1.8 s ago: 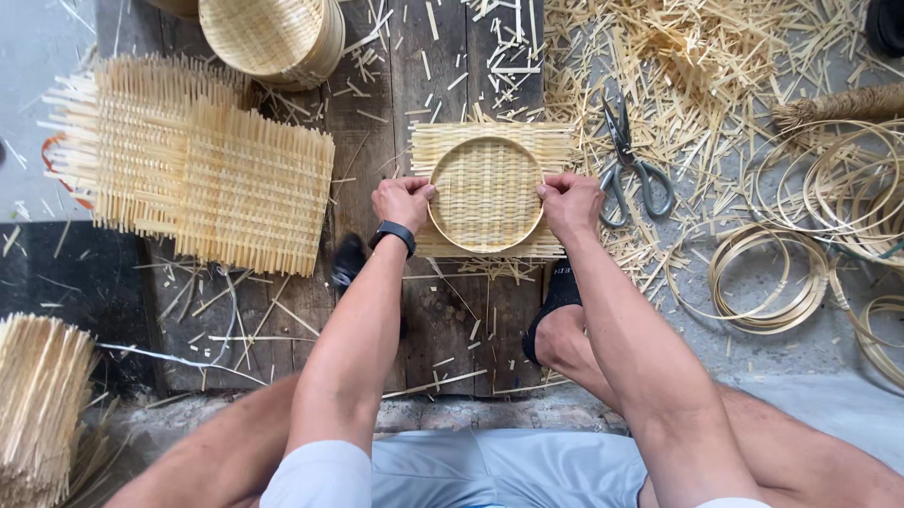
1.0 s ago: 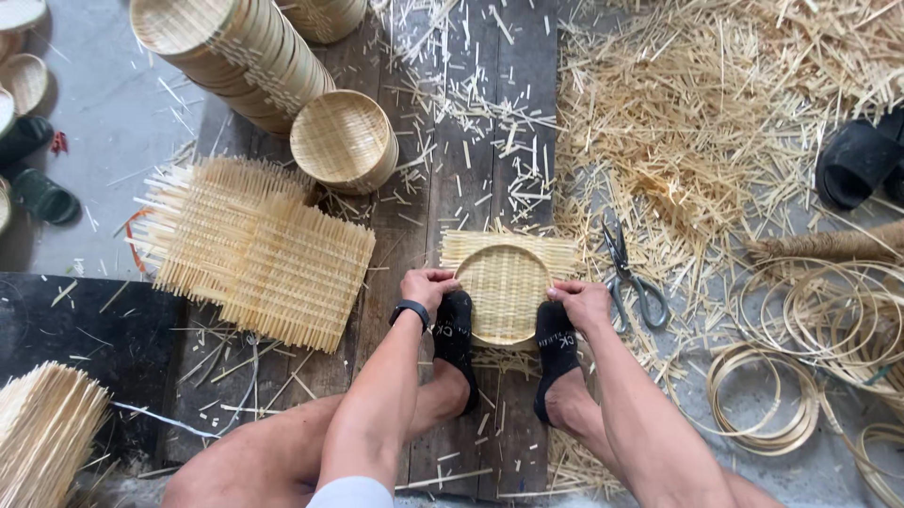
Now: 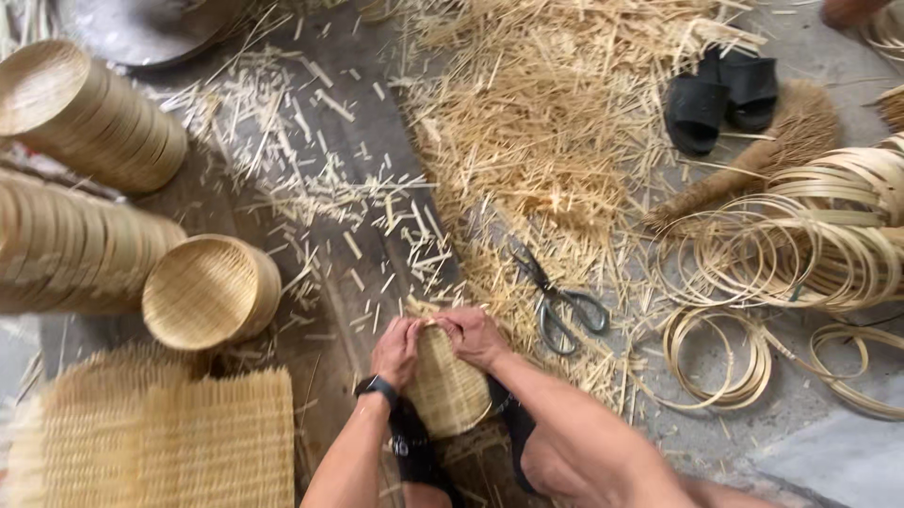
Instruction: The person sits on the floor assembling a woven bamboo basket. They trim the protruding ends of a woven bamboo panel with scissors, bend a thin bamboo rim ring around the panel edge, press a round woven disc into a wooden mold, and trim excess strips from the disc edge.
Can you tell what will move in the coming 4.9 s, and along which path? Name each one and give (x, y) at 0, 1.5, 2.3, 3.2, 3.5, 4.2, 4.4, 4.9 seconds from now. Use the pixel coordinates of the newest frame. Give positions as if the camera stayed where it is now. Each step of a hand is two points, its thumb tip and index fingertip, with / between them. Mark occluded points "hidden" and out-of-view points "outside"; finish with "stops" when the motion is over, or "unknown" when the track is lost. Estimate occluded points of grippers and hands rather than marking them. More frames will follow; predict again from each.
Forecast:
large metal scissors: (549, 294) (555, 315) (510, 349) (515, 338) (503, 339) (496, 339) (505, 334) (490, 338)
left hand: (419, 324)/(422, 323) (470, 379)/(425, 340) (486, 384)/(453, 335) (479, 396)/(455, 343) (473, 407)/(467, 350) (477, 395)/(442, 348) (471, 406)/(451, 349) (463, 419)/(467, 360)
right hand: (440, 329)/(435, 317) (565, 357)/(571, 340) (531, 362)/(552, 341) (535, 336)/(545, 332) (531, 331)/(542, 331) (524, 345)/(535, 328) (522, 336)/(539, 326) (517, 345)/(526, 324)

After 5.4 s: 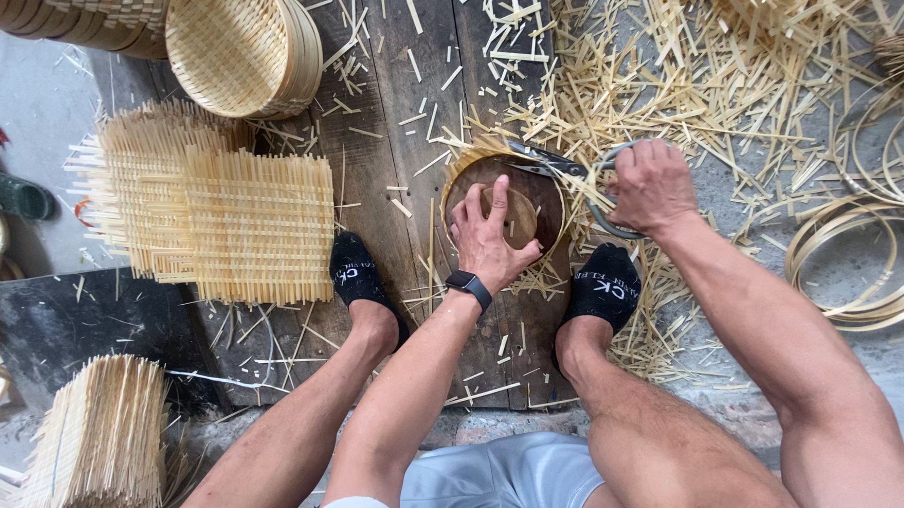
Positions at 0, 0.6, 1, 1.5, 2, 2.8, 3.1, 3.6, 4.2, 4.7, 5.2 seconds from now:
large metal scissors: (582, 172) (601, 177) (588, 176) (569, 191) (652, 122) (694, 89) stops
round dark wooden mold: (504, 213) (508, 215) (506, 221) (513, 233) (510, 236) (519, 244) (512, 239) (513, 220) (522, 199) (597, 211) (520, 208)
woven bamboo panel (basket base): (503, 210) (507, 213) (506, 220) (512, 233) (509, 237) (517, 242) (513, 237) (516, 219) (504, 193) (479, 206) hidden
thin bamboo rim ring: (503, 213) (507, 215) (506, 221) (512, 233) (509, 237) (517, 242) (513, 237) (516, 219) (504, 193) (479, 206) hidden
left hand: (534, 249)/(505, 178) (521, 262)/(523, 188) (533, 262)/(527, 188) (511, 282)/(548, 230) (523, 279)/(549, 221) (515, 168)/(504, 167) (466, 231)/(459, 222) (486, 252)/(490, 249) (485, 231)/(474, 194) (442, 227)/(443, 230) (478, 186)/(473, 182)
right hand: (620, 179)/(637, 171) (618, 192)/(643, 173) (622, 187)/(646, 168) (604, 205)/(629, 168) (675, 145)/(708, 128) (564, 226)/(573, 220) (568, 237)/(575, 234) (561, 248)/(558, 249) (519, 236)/(567, 169) (643, 219)/(619, 188) (588, 192)/(553, 199)

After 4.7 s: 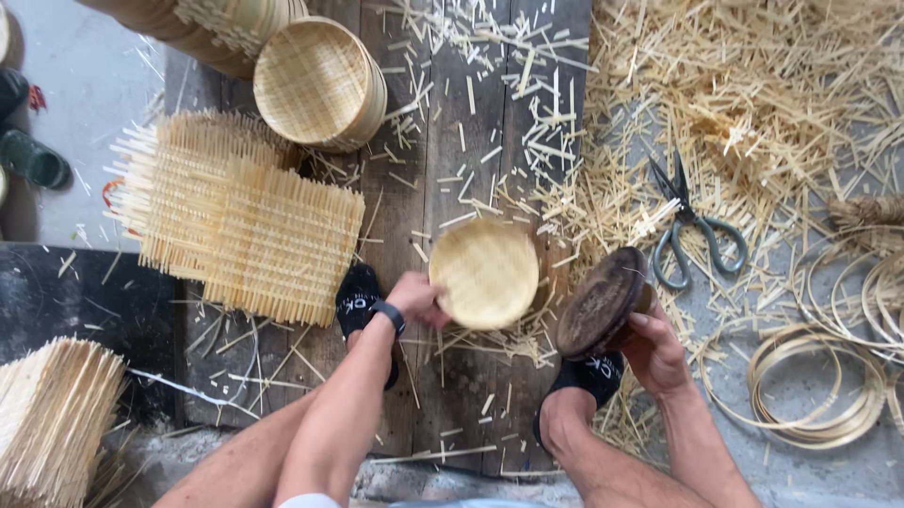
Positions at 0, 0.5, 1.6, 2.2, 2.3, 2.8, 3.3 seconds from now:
round dark wooden mold: (605, 302) (532, 285) (511, 269) (509, 279) (509, 279) hidden hidden
rectangular woven bamboo panel: (284, 243) (284, 243) (299, 229) (269, 169) (423, 209) (522, 283) (500, 290)
left hand: (448, 286)/(447, 289) (492, 257)/(485, 252) (264, 275)/(259, 281) (158, 212)/(163, 212) (327, 207)/(325, 213) (466, 285)/(459, 273) (426, 285)/(395, 265)
right hand: (636, 317)/(616, 286) (589, 283)/(556, 282) (551, 293)/(542, 295) (572, 274)/(587, 261) (598, 275)/(576, 256) (572, 303)/(576, 285) (712, 345)/(750, 350)

